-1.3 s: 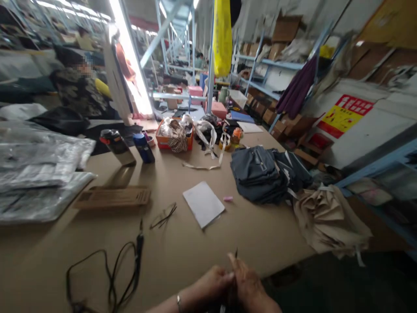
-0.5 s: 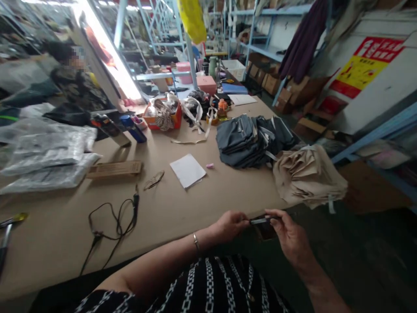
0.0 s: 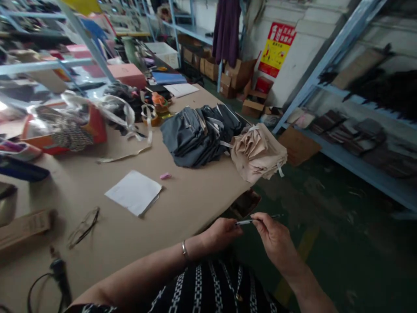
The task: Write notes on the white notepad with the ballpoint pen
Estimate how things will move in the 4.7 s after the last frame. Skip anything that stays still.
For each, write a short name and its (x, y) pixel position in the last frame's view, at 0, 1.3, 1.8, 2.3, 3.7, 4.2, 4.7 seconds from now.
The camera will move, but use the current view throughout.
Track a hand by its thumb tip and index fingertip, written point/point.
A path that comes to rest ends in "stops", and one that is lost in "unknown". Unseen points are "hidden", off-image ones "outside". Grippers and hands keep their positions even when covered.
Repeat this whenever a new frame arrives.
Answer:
black ballpoint pen: (254, 221) hidden (333, 139) (305, 112) (272, 129) (268, 131) (264, 133)
green and red carton: hidden hidden (244, 138) (244, 138) (244, 138) (238, 146) (246, 141)
left hand: (240, 231)/(234, 236) (349, 190)/(345, 192) (335, 143)/(329, 145) (308, 114)/(306, 118) (274, 126)/(274, 128) unknown

